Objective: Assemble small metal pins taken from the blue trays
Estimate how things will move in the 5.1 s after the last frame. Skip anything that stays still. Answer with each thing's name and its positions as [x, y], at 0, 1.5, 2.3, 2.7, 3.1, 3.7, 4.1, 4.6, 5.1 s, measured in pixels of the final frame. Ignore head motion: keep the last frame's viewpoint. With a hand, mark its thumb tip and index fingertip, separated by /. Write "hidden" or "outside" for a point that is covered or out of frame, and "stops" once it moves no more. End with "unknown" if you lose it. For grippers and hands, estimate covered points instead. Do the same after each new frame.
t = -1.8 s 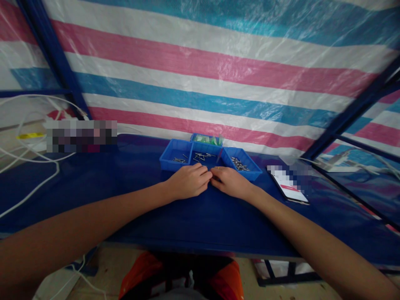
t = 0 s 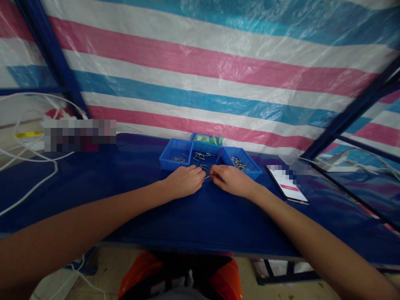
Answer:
left hand: [202, 180]/[200, 180] [202, 179]/[200, 177] [202, 177]/[200, 176] [207, 178]/[205, 177] [208, 179]/[205, 178] [203, 176]/[201, 174] [189, 160]/[186, 160] [198, 176]/[196, 176] [199, 179]/[197, 178]
right hand: [213, 178]/[212, 178] [211, 178]/[211, 178] [214, 179]/[213, 181] [210, 180]/[209, 181] [211, 180]/[211, 182] [212, 174]/[212, 174] [205, 182]/[201, 172] [205, 183]/[201, 174] [208, 185]/[204, 184]

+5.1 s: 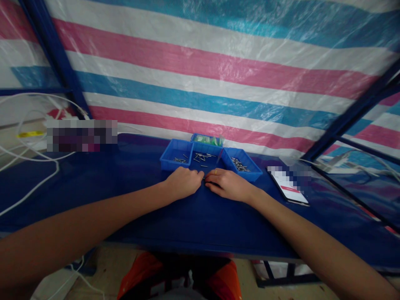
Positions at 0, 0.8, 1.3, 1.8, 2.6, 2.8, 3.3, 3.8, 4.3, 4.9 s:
left hand: [200, 180]/[198, 179] [200, 179]/[199, 178] [200, 180]/[200, 179] [201, 180]/[201, 177] [201, 179]/[202, 176] [201, 178]/[202, 176] [203, 178]/[200, 178] [209, 178]/[204, 178] [201, 176]/[200, 176] [202, 176]/[200, 174]
right hand: [208, 185]/[205, 185] [208, 182]/[203, 181] [209, 182]/[206, 179] [209, 181]/[207, 180] [209, 181]/[209, 181] [209, 180]/[209, 180] [210, 179]/[210, 180] stops

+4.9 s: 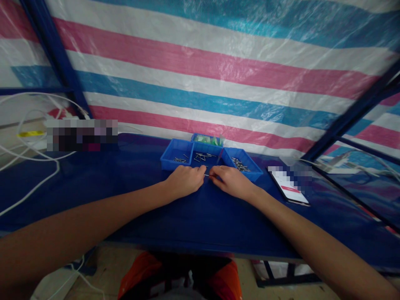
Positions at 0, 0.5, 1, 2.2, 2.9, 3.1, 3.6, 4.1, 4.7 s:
left hand: [203, 176]/[200, 174] [209, 180]/[206, 178] [208, 176]/[205, 175] [210, 177]/[206, 176] [185, 154]/[184, 155] [186, 154]/[183, 154] [203, 182]/[199, 181] stops
right hand: [212, 178]/[211, 178] [212, 179]/[211, 180] [210, 178]/[210, 179] [211, 179]/[210, 180] [207, 182]/[202, 173] [206, 181]/[203, 170] [208, 181]/[203, 180] [209, 185]/[204, 185] [208, 181]/[206, 179]

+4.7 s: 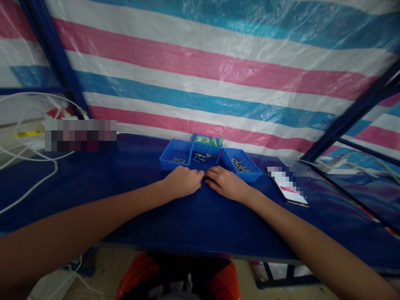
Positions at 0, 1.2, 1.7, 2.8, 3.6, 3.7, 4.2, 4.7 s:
left hand: [199, 181]/[196, 179] [202, 182]/[199, 180] [206, 182]/[204, 180] [202, 180]/[200, 179] [207, 179]/[203, 178] [207, 179]/[203, 179] [201, 177]/[198, 177] [202, 179]/[200, 179]

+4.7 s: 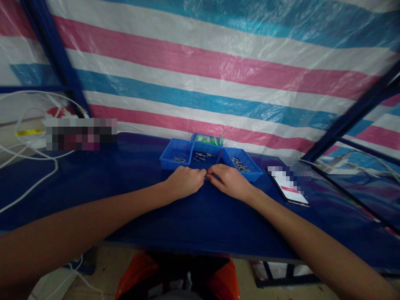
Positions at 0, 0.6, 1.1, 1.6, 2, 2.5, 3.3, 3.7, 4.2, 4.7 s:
left hand: [203, 179]/[200, 178] [208, 179]/[205, 179] [208, 178]/[203, 178] [202, 178]/[200, 177] [203, 175]/[199, 174] [203, 170]/[201, 169] [198, 173]/[196, 172] [195, 187]/[193, 185] [198, 185]/[194, 184] [198, 184]/[194, 183]
right hand: [209, 176]/[208, 177] [210, 180]/[211, 181] [209, 180]/[210, 181] [209, 177]/[208, 178] [212, 172]/[210, 175] [205, 179]/[204, 180] [206, 171]/[203, 172] [195, 167]/[194, 165] [208, 185]/[206, 186] [204, 184]/[204, 186]

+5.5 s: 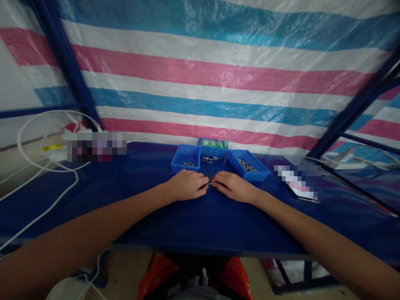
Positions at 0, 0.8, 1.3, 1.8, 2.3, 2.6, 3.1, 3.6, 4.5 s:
left hand: [206, 188]/[201, 187] [207, 185]/[204, 184] [208, 185]/[204, 184] [210, 184]/[208, 184] [209, 193]/[205, 194] [208, 185]/[206, 186] [212, 192]/[214, 191] [213, 191]/[212, 189] [209, 183]/[207, 183]
right hand: [213, 185]/[210, 187] [216, 186]/[214, 189] [216, 186]/[214, 189] [214, 186]/[213, 189] [217, 187]/[213, 189] [219, 184]/[216, 184] [215, 191]/[216, 194] [216, 189]/[216, 192] [219, 182]/[215, 182]

